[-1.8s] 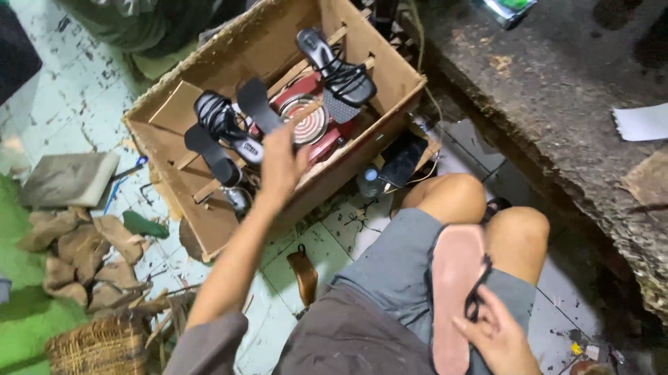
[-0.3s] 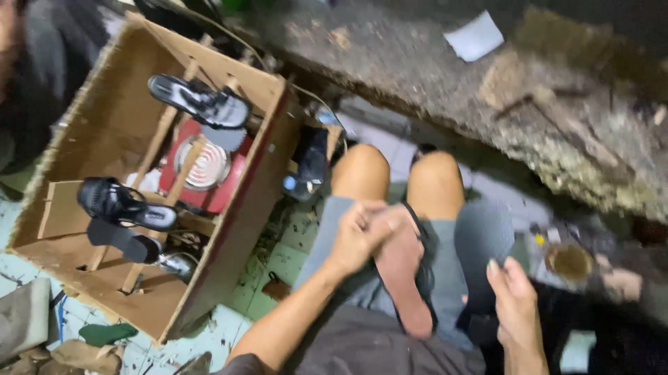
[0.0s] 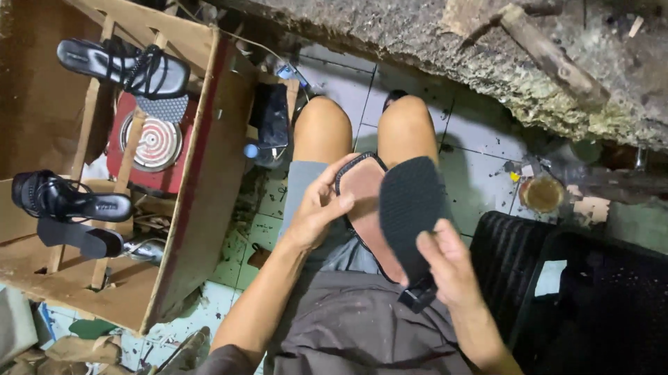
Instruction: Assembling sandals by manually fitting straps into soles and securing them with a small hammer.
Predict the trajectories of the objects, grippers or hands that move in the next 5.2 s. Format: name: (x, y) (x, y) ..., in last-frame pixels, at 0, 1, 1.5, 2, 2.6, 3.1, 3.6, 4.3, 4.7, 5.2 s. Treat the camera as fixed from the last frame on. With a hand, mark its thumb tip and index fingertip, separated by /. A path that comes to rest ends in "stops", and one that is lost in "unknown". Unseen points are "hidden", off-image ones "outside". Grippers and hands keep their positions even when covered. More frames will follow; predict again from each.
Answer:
black strappy sandal upper with pinkish underside: (367, 214) (359, 180) (348, 192) (366, 205) (384, 217) (398, 189) (374, 188) (356, 191) (351, 194) (345, 197)
black textured sandal sole with block heel: (413, 229) (389, 235) (377, 244) (357, 242) (358, 234) (387, 238) (372, 223) (365, 224) (363, 227) (359, 228)
left hand: (354, 196)/(357, 156) (366, 205)/(370, 172) (352, 202)/(360, 185) (327, 210)/(321, 207) (404, 222)/(407, 208) (388, 202)/(397, 176) (351, 186)/(375, 174) (333, 202)/(360, 190) (325, 204)/(356, 193) (322, 210)/(351, 197)
right hand: (422, 237)/(419, 230) (395, 244)/(390, 241) (385, 252)/(397, 264) (396, 261)/(379, 255) (421, 259)/(423, 214) (379, 221)/(455, 182) (357, 215)/(401, 190) (344, 224)/(383, 194) (339, 227)/(377, 199) (335, 226)/(371, 197)

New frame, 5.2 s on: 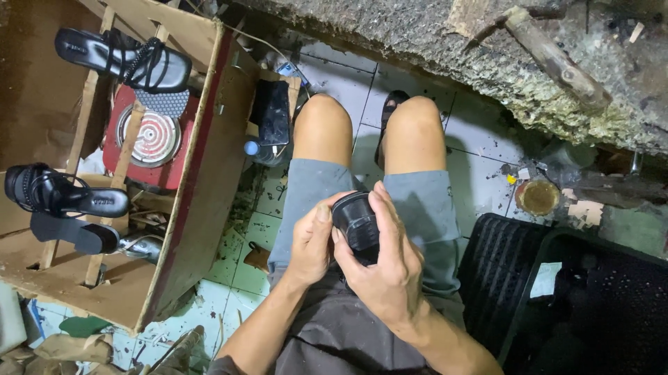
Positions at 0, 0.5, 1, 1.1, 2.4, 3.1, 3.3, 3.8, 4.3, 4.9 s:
black strappy sandal upper with pinkish underside: (350, 197) (308, 194) (356, 171) (351, 170) (341, 234) (346, 197) (345, 195) (340, 192) (329, 207) (373, 220)
black textured sandal sole with block heel: (359, 229) (314, 216) (352, 185) (349, 184) (354, 258) (348, 217) (341, 214) (344, 209) (342, 218) (357, 225)
left hand: (326, 209)/(354, 196) (333, 228)/(327, 182) (327, 207)/(324, 162) (327, 207)/(328, 163) (318, 254)/(335, 228) (332, 234)/(334, 195) (338, 189)/(338, 199) (329, 218)/(334, 194) (329, 233)/(334, 203) (344, 186)/(332, 145)
right hand: (340, 226)/(377, 197) (308, 221)/(334, 184) (356, 194)/(364, 168) (351, 191)/(359, 171) (349, 237)/(350, 237) (351, 211)/(357, 203) (338, 216)/(348, 200) (331, 217)/(338, 203) (334, 213)/(344, 208) (378, 233)/(384, 210)

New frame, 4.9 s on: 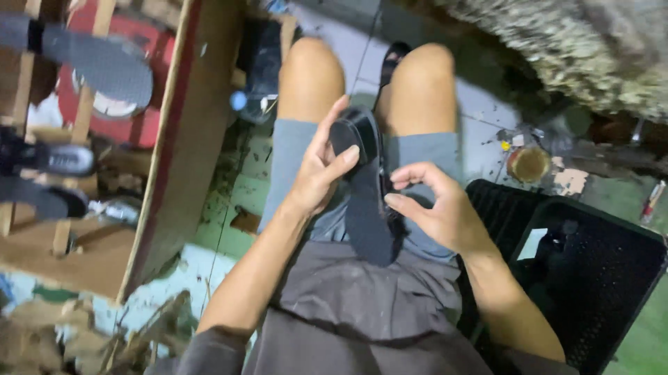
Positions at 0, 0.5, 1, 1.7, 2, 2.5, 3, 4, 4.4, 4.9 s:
black strappy sandal upper with pinkish underside: (383, 187) (401, 191) (415, 190) (405, 194) (406, 194) (418, 200) (412, 196) (417, 200) (419, 201) (368, 194)
black textured sandal sole with block heel: (365, 193) (384, 194) (397, 187) (389, 191) (390, 190) (400, 196) (393, 192) (397, 196) (400, 196) (381, 229)
left hand: (353, 148)/(338, 100) (395, 191)/(384, 106) (406, 189)/(394, 106) (401, 192)/(398, 111) (401, 189)/(399, 113) (419, 190)/(416, 117) (408, 184)/(395, 113) (416, 188)/(400, 117) (412, 188)/(399, 117) (337, 172)/(385, 128)
right hand: (389, 201)/(395, 177) (415, 189)/(413, 186) (421, 188)/(419, 182) (416, 188)/(415, 185) (415, 188)/(413, 182) (433, 184)/(424, 181) (427, 187)/(413, 191) (429, 185)/(426, 180) (429, 190)/(422, 185) (443, 182)/(424, 181)

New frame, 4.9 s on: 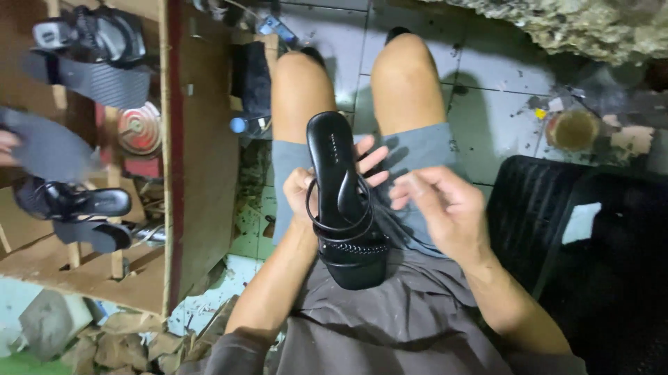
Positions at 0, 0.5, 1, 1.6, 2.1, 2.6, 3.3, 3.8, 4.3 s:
black strappy sandal upper with pinkish underside: (344, 203) (336, 195) (388, 205) (393, 207) (390, 211) (378, 212) (376, 213) (374, 212) (366, 210)
black textured sandal sole with block heel: (363, 236) (345, 272) (370, 199) (374, 200) (366, 208) (356, 209) (354, 212) (351, 209) (347, 211)
left hand: (311, 185)/(352, 134) (306, 181)/(340, 126) (382, 200)/(350, 124) (393, 203)/(361, 127) (369, 193)/(344, 120) (357, 196)/(356, 180) (358, 200)/(359, 184) (349, 198)/(346, 182) (343, 197)/(337, 183)
right hand: (412, 183)/(396, 183) (415, 177)/(403, 179) (400, 201)/(395, 190) (402, 190)/(400, 186) (396, 193)/(390, 193) (383, 193)/(380, 196) (377, 192)/(376, 197) (375, 188)/(377, 192) (372, 184)/(375, 190)

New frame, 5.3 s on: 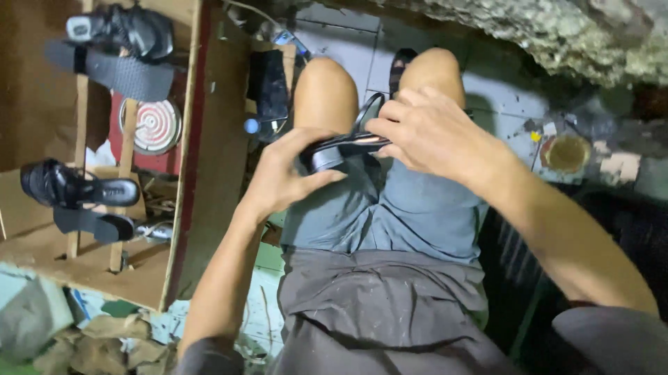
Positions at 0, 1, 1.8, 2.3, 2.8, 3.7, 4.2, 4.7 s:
black strappy sandal upper with pinkish underside: (367, 133) (357, 125) (355, 124) (357, 127) (368, 127) (386, 149) (393, 151) (405, 151)
black textured sandal sole with block heel: (363, 150) (355, 148) (356, 146) (351, 146) (358, 150) (371, 169) (377, 175) (391, 175)
left hand: (345, 175)/(337, 136) (351, 170)/(346, 133) (348, 176)/(341, 130) (345, 175)/(335, 130) (348, 190)/(340, 129) (344, 191)/(336, 157) (350, 197)/(346, 166) (356, 199)/(366, 171)
right hand: (382, 154)/(376, 130) (342, 137)/(355, 136) (347, 140)/(349, 132) (342, 144)/(335, 135) (357, 156)/(339, 147) (355, 191)/(362, 170) (355, 187)/(356, 180) (354, 185)/(354, 184)

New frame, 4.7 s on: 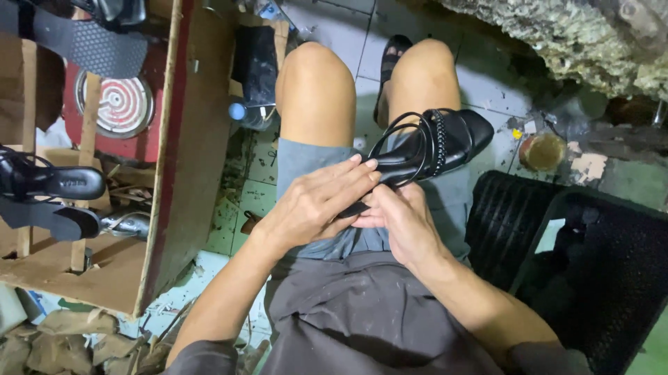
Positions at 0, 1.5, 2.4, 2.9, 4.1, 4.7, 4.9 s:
black strappy sandal upper with pinkish underside: (417, 156) (405, 204) (394, 201) (395, 200) (394, 205) (403, 209) (401, 210)
black textured sandal sole with block heel: (402, 181) (382, 206) (375, 205) (374, 204) (376, 207) (383, 212) (382, 210)
left hand: (364, 207)/(376, 178) (378, 123)/(385, 95) (394, 127)/(405, 115) (392, 127)/(404, 116) (397, 135)/(373, 87) (405, 139)/(390, 87) (403, 133)/(387, 79)
right hand: (360, 191)/(357, 186) (429, 158)/(416, 139) (404, 178)/(399, 186) (396, 181)/(397, 187) (402, 189)/(388, 123) (414, 178)/(384, 144) (411, 130)/(387, 119)

